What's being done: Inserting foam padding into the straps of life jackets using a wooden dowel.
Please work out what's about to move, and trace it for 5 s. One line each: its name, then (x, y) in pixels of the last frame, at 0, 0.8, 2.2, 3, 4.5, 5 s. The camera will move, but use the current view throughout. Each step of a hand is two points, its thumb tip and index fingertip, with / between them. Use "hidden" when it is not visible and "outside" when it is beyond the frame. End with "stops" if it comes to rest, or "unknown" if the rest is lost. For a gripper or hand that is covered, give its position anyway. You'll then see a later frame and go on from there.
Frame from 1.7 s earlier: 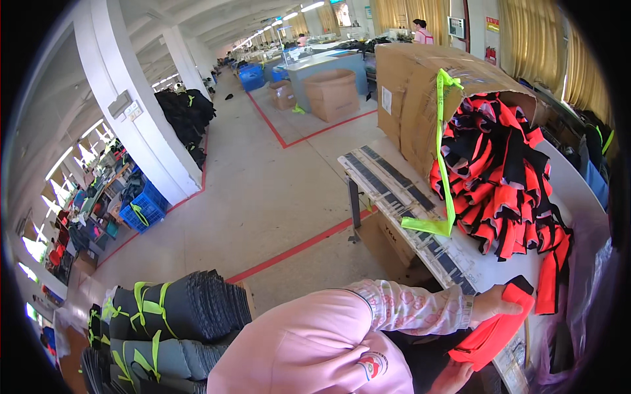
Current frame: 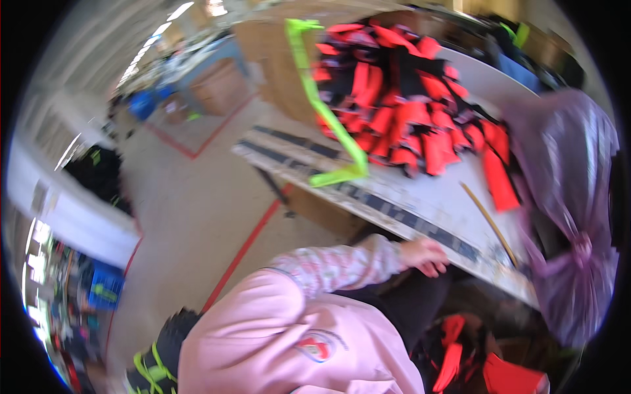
black and red strap sleeve with buckle: (498, 179) (497, 185) (437, 211) stops
left hand: (446, 257)/(446, 262) (422, 219)/(420, 221) (158, 215)/(160, 214) (126, 185)/(116, 179) unknown
right hand: (535, 391)/(542, 380) (520, 204)/(514, 208) (420, 228)/(424, 230) (426, 227)/(431, 229) stops

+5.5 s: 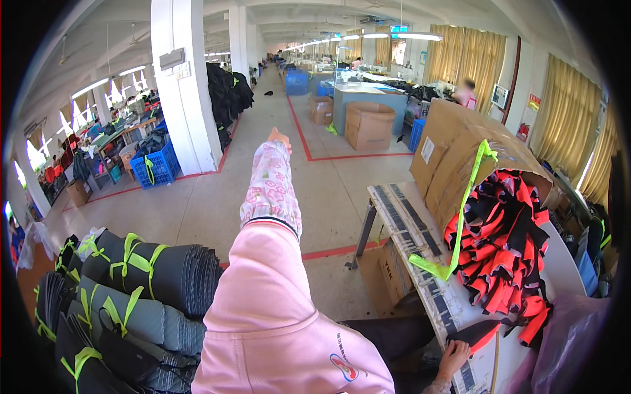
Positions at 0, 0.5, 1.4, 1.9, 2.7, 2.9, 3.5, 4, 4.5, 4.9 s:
left hand: (281, 140)/(274, 130) (281, 127)/(274, 119) (272, 122)/(278, 134) (275, 132)/(273, 134) (385, 267)/(387, 265) (437, 344)/(446, 328) (457, 347)/(462, 338) (449, 339)/(451, 338) (451, 350)/(451, 345) (455, 347)/(455, 345)
right hand: (456, 342)/(457, 346) (457, 344)/(458, 348) (455, 342)/(456, 346) (455, 342)/(456, 346) (457, 348)/(466, 344) (456, 357)/(469, 349) (467, 360)/(470, 352) (463, 352)/(467, 348) (453, 351)/(471, 346) (455, 353)/(467, 348)

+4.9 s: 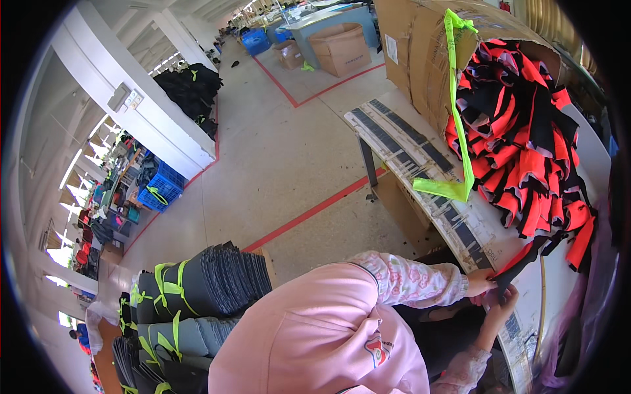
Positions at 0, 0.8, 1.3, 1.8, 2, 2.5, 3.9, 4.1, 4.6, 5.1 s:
black and red strap sleeve with buckle: (516, 264) (508, 269) (508, 270) (510, 266) (511, 268) (509, 264) (506, 270) (518, 266) (514, 268) (509, 284)
left hand: (495, 287)/(496, 283) (479, 280)/(483, 275) (476, 285)/(473, 285) (482, 284)/(482, 279) (483, 287)/(483, 284) (483, 284)/(481, 286) (483, 293)/(482, 300) (501, 279)/(501, 291) (493, 279)/(493, 289) (478, 303)/(478, 310)
right hand: (496, 293)/(509, 286) (486, 303)/(504, 294) (490, 303)/(505, 292) (488, 307)/(496, 303) (484, 304)/(487, 301) (485, 300)/(485, 298) (498, 297)/(509, 284) (522, 287)/(532, 273) (505, 294)/(514, 283) (509, 263)/(535, 259)

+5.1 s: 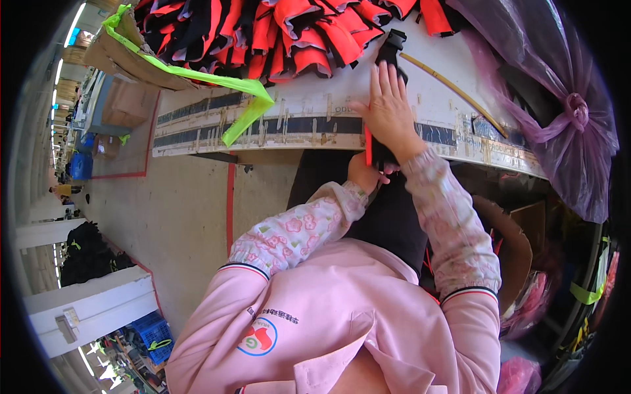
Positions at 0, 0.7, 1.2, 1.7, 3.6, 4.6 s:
wooden dowel: (456, 92) (456, 92) (446, 81) (446, 95) (393, 164) (399, 171)
left hand: (380, 156)/(388, 160) (377, 153)/(388, 156) (388, 143)/(399, 153) (391, 146)/(401, 153) (394, 162)/(399, 165) (391, 158)/(396, 163)
right hand: (358, 102)/(379, 71) (404, 91)/(401, 70) (490, 118)/(486, 109) (476, 165)/(479, 159) (404, 178)/(398, 192) (396, 186)/(388, 196)

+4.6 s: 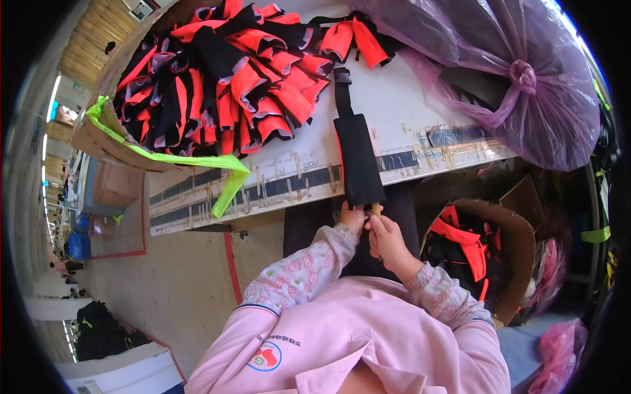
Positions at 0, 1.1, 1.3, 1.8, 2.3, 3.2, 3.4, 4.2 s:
black and red strap sleeve with buckle: (358, 158) (359, 148) (360, 148) (366, 141) (359, 142) (367, 154) stops
wooden dowel: (375, 205) (423, 102) stops
gray foam padding strip: hidden hidden (463, 74) (395, 244) (376, 214) (375, 179) hidden hidden
left hand: (366, 195)/(372, 198) (366, 184)/(373, 188) (367, 182)/(374, 186) (370, 171)/(377, 171) (364, 180)/(379, 174) (377, 196)/(381, 191) (376, 195)/(376, 187) (382, 192)/(390, 195)
right hand: (375, 219)/(370, 230) (473, 95)/(475, 83) (477, 90)/(474, 80) (393, 259)/(393, 252) (384, 218)/(362, 200) (374, 201)/(375, 202) (370, 204)/(370, 205) (368, 193)/(373, 197)

